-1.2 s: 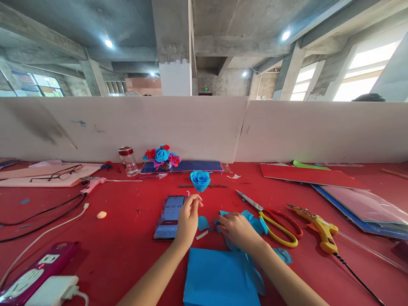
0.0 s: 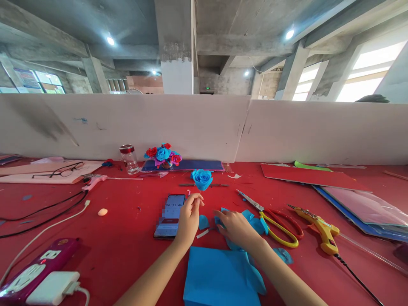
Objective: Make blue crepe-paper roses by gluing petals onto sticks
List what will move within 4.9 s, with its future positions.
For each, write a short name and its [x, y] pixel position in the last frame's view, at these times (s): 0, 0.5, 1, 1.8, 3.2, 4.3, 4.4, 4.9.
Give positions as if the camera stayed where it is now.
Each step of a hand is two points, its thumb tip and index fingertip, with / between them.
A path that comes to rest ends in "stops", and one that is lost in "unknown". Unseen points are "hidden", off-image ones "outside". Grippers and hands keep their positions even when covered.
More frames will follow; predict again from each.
blue crepe-paper rose on a stick: [202, 179] [202, 178] [203, 179] [203, 182] [214, 191] [220, 194] [223, 196] [227, 204]
left hand: [199, 197]/[204, 202] [199, 198]/[203, 201] [199, 197]/[204, 202] [209, 201]/[210, 211] [219, 210]/[219, 223] [219, 211]/[221, 221] [219, 212]/[221, 222] [215, 209]/[220, 214]
right hand: [220, 225]/[215, 217] [221, 221]/[218, 222] [239, 210]/[239, 217] [232, 194]/[229, 197] [237, 195]/[238, 198] [235, 204]/[233, 184] [238, 205]/[233, 189] [253, 204]/[248, 201]

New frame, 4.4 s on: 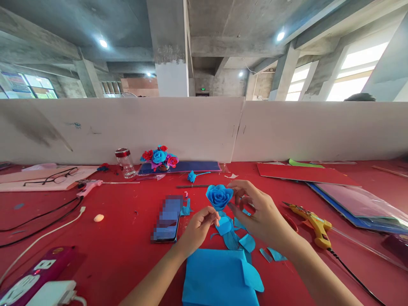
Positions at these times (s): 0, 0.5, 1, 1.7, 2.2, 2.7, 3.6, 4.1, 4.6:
blue crepe-paper rose on a stick: [219, 196] [223, 204] [230, 212] [231, 213] [235, 219] [230, 219] [223, 215] [186, 179] [203, 179]
left hand: [216, 212]/[218, 222] [211, 210]/[217, 215] [210, 212]/[216, 219] [210, 212]/[215, 218] [212, 215]/[218, 219] [210, 213]/[216, 220] [211, 214]/[215, 222] [202, 200]/[201, 204] [209, 210]/[204, 209]
right hand: [233, 205]/[228, 189] [247, 204]/[243, 201] [241, 207]/[233, 204] [239, 204]/[229, 208] [237, 203]/[233, 214] [244, 209]/[228, 204] [217, 239]/[212, 235] [258, 203]/[257, 210] [257, 228]/[248, 218]

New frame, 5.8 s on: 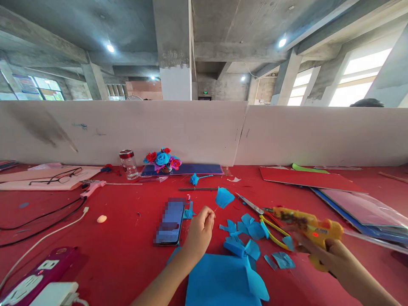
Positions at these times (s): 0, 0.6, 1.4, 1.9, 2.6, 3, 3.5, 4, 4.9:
blue crepe-paper rose on a stick: [224, 198] [226, 200] [227, 199] [227, 199] [227, 199] [228, 199] [228, 198] [217, 192] [216, 191]
yellow hot glue gun: [311, 228] [271, 226] [270, 228] [269, 231] [283, 231] [274, 228] [272, 228] [289, 227] [287, 230]
left hand: [214, 214]/[214, 222] [222, 217]/[218, 223] [223, 216]/[219, 223] [223, 216]/[219, 223] [222, 216]/[218, 222] [223, 219]/[219, 223] [224, 217]/[220, 223] [218, 215]/[215, 216] [216, 209]/[217, 216]
right hand: [297, 229]/[301, 246] [257, 232]/[261, 235] [259, 235]/[267, 242] [259, 236]/[269, 248] [265, 236]/[271, 243] [259, 231]/[268, 243] [259, 229]/[266, 240] [267, 225]/[270, 226] [266, 230]/[268, 231]

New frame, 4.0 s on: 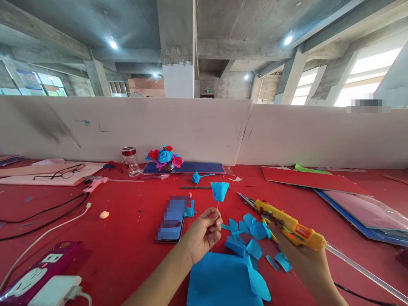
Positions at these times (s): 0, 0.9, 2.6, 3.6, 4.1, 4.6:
blue crepe-paper rose on a stick: [219, 191] [219, 190] [223, 196] [228, 198] stops
yellow hot glue gun: [293, 228] [289, 231] hidden [327, 231] stops
left hand: [220, 214]/[217, 215] [218, 208]/[219, 215] [221, 212]/[223, 224] [225, 220]/[225, 227] [225, 220]/[225, 225] [226, 224]/[225, 228]

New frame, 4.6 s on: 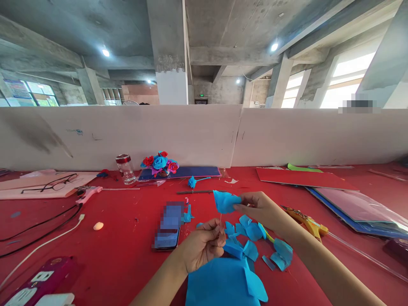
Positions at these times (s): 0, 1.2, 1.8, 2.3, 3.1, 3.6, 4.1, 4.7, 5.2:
blue crepe-paper rose on a stick: [225, 202] [227, 204] [228, 207] [226, 211] [241, 245] [242, 229] [240, 232] [237, 228] [236, 228]
yellow hot glue gun: [311, 225] [311, 225] [311, 225] [311, 225] [308, 224] [309, 227] [311, 232] [280, 242] [271, 238]
left hand: [222, 227]/[221, 231] [223, 230]/[222, 235] [223, 232]/[222, 238] [225, 232]/[224, 245] [226, 232]/[228, 247] [217, 229]/[228, 236] [212, 231]/[221, 226] stops
right hand: [231, 205]/[230, 209] [233, 208]/[237, 215] [234, 208]/[237, 214] [233, 211]/[236, 211] [297, 222]/[300, 224] unknown

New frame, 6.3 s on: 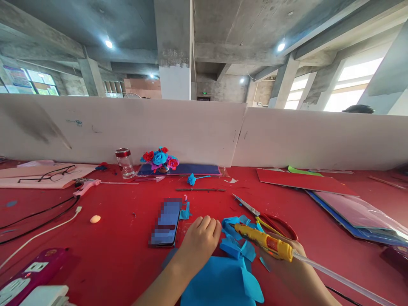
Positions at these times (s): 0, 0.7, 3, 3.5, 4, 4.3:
yellow hot glue gun: [271, 243] [271, 242] [272, 243] [316, 223] [311, 232] [310, 230]
right hand: [257, 243]/[259, 248] [261, 244]/[263, 249] [257, 243]/[263, 253] [308, 223]/[305, 228] [304, 224]/[298, 225] [259, 217]/[248, 205]

